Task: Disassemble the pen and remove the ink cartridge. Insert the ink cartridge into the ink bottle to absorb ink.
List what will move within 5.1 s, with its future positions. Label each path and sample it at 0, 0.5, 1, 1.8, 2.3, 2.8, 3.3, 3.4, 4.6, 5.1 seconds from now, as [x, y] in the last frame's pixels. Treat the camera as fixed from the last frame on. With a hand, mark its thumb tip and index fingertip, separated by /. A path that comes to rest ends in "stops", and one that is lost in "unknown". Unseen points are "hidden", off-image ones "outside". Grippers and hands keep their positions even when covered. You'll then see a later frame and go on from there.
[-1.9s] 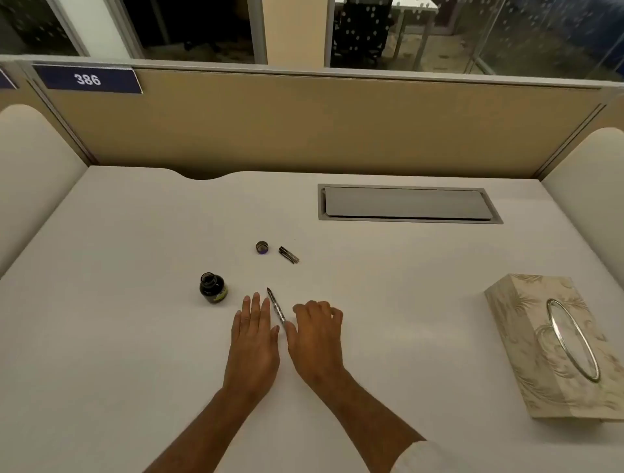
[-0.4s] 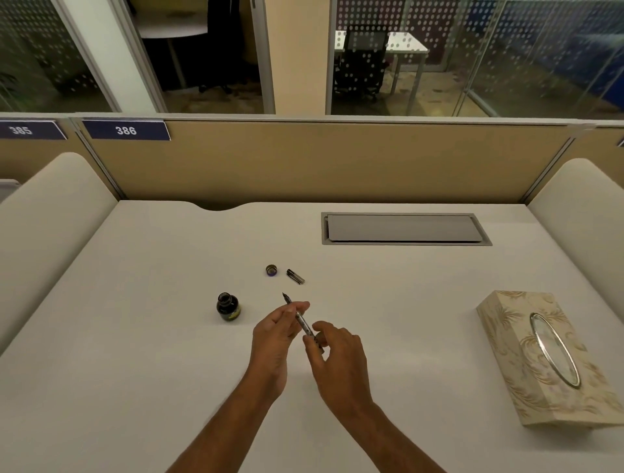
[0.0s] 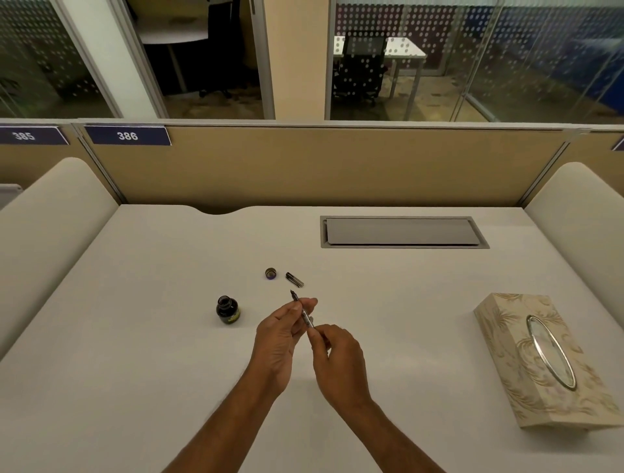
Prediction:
pen nib section with red-tipped ink cartridge: [302, 309] [306, 311] [307, 310] [305, 311] [308, 312] [306, 314] [302, 317] [302, 317] [271, 332] [273, 336]
silver pen barrel: [311, 325] [316, 326] [318, 325] [324, 336] [327, 337] [327, 343] [326, 351] [326, 352] [312, 342] [312, 343]
left hand: [296, 309]/[308, 303] [302, 310]/[310, 305] [299, 307]/[311, 302] [298, 308]/[309, 302] [300, 308]/[312, 302] [298, 310]/[311, 304] [295, 312]/[306, 306] [294, 312]/[306, 307] [262, 322]/[270, 318] [264, 325]/[272, 322]
right hand: [314, 329]/[310, 338] [315, 328]/[315, 337] [322, 322]/[316, 329] [319, 324]/[316, 328] [318, 327]/[316, 327] [316, 329]/[313, 333] [312, 333]/[310, 337] [314, 335]/[308, 338] [311, 342]/[310, 345] [312, 348]/[311, 350]

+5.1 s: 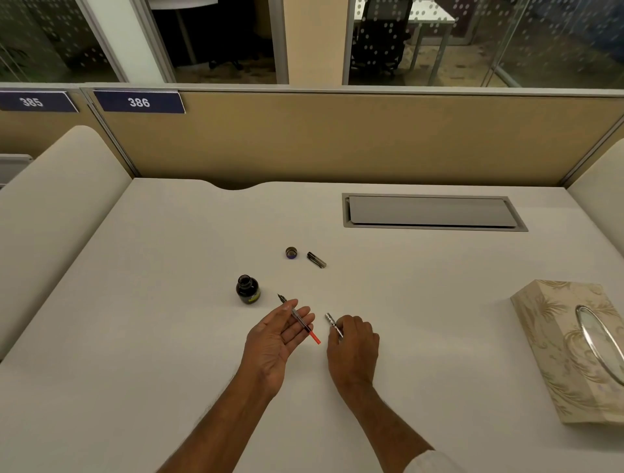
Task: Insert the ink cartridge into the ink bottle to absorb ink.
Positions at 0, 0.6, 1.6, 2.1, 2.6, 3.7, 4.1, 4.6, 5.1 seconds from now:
pen nib section with red-tipped ink cartridge: [298, 319] [296, 319] [294, 325] [266, 313] [260, 299] [256, 287] [255, 287] [252, 283] [249, 277]
left hand: [289, 307]/[297, 304] [287, 308]/[294, 304] [283, 314]/[291, 309] [257, 305]/[268, 299] [249, 292]/[260, 293] [248, 285]/[258, 285] [246, 284]/[257, 285] [252, 281]/[265, 283] [249, 278]/[260, 275]
right hand: [337, 332]/[336, 334] [332, 336]/[341, 325] [338, 330]/[339, 324] [286, 325]/[282, 338] [269, 307]/[262, 314] [263, 296]/[259, 295] [262, 297]/[257, 294] [258, 287]/[254, 283] [253, 276]/[251, 272]

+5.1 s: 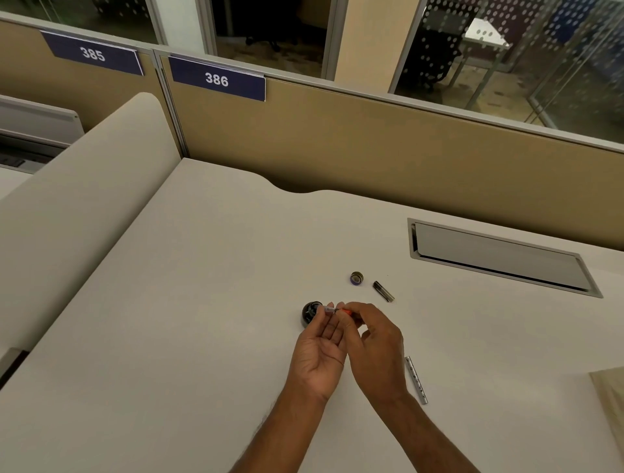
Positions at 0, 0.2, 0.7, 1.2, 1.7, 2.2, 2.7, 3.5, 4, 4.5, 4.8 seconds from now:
left hand: [329, 310]/[343, 309] [327, 308]/[342, 306] [326, 306]/[339, 305] [326, 305]/[339, 304] [326, 306]/[340, 304] [326, 304]/[341, 301] [325, 303]/[340, 298] [327, 306]/[342, 302] [328, 304]/[341, 298] [327, 302]/[340, 295] [327, 301]/[341, 293]
right hand: [344, 314]/[341, 309] [341, 309]/[338, 307] [335, 308]/[333, 304] [338, 306]/[337, 305] [338, 303]/[338, 308] [335, 306]/[336, 302] [336, 305]/[334, 301] [337, 306]/[336, 300] [339, 304]/[336, 298] [340, 303]/[335, 297] [335, 302]/[335, 298]

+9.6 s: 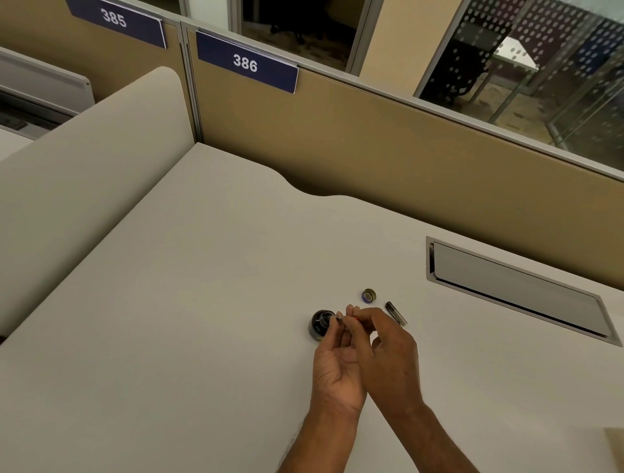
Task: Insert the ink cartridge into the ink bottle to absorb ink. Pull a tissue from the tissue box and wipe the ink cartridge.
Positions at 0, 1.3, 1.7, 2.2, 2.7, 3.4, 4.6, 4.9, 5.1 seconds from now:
pen nib section with red-tipped ink cartridge: [340, 321] [340, 319] [341, 319] [341, 319] [348, 322] [359, 337] [391, 370] [449, 417] [511, 471]
left hand: [342, 316]/[359, 308] [343, 315]/[358, 307] [344, 317]/[357, 306] [344, 316]/[356, 307] [356, 319]/[371, 315] [358, 335]/[364, 331] [390, 375]/[402, 378] [447, 424]/[459, 426] outside
right hand: [350, 324]/[350, 317] [351, 320]/[349, 318] [351, 316]/[350, 320] [353, 314]/[353, 324] [358, 324]/[360, 322] [364, 342]/[362, 336] [398, 399]/[399, 397] [458, 456]/[452, 450] outside

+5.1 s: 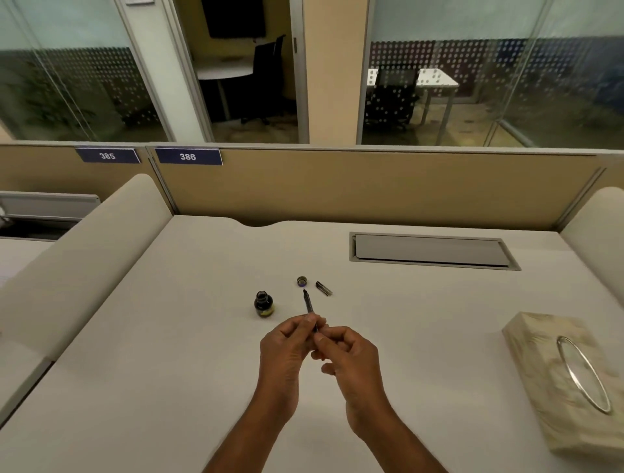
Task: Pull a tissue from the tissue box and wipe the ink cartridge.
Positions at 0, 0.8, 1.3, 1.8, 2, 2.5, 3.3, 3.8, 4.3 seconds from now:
pen nib section with red-tipped ink cartridge: [312, 313] [359, 373] [483, 387] [555, 382] [559, 381] [571, 371] [576, 390] [577, 399] [577, 399]
left hand: [313, 317]/[322, 320] [357, 363]/[371, 365] [478, 375]/[496, 383] [555, 372]/[568, 376] [558, 369]/[572, 381] [573, 381]/[578, 389] [577, 397]/[577, 376] [573, 399]/[570, 376] [574, 401]/[568, 378]
right hand: [318, 335]/[314, 334] [417, 404]/[408, 404] [568, 403]/[569, 407] [613, 389]/[617, 378] [592, 386]/[598, 375] [589, 382]/[594, 375] [596, 378]/[596, 378] [589, 376]/[593, 377] [603, 373]/[606, 373]

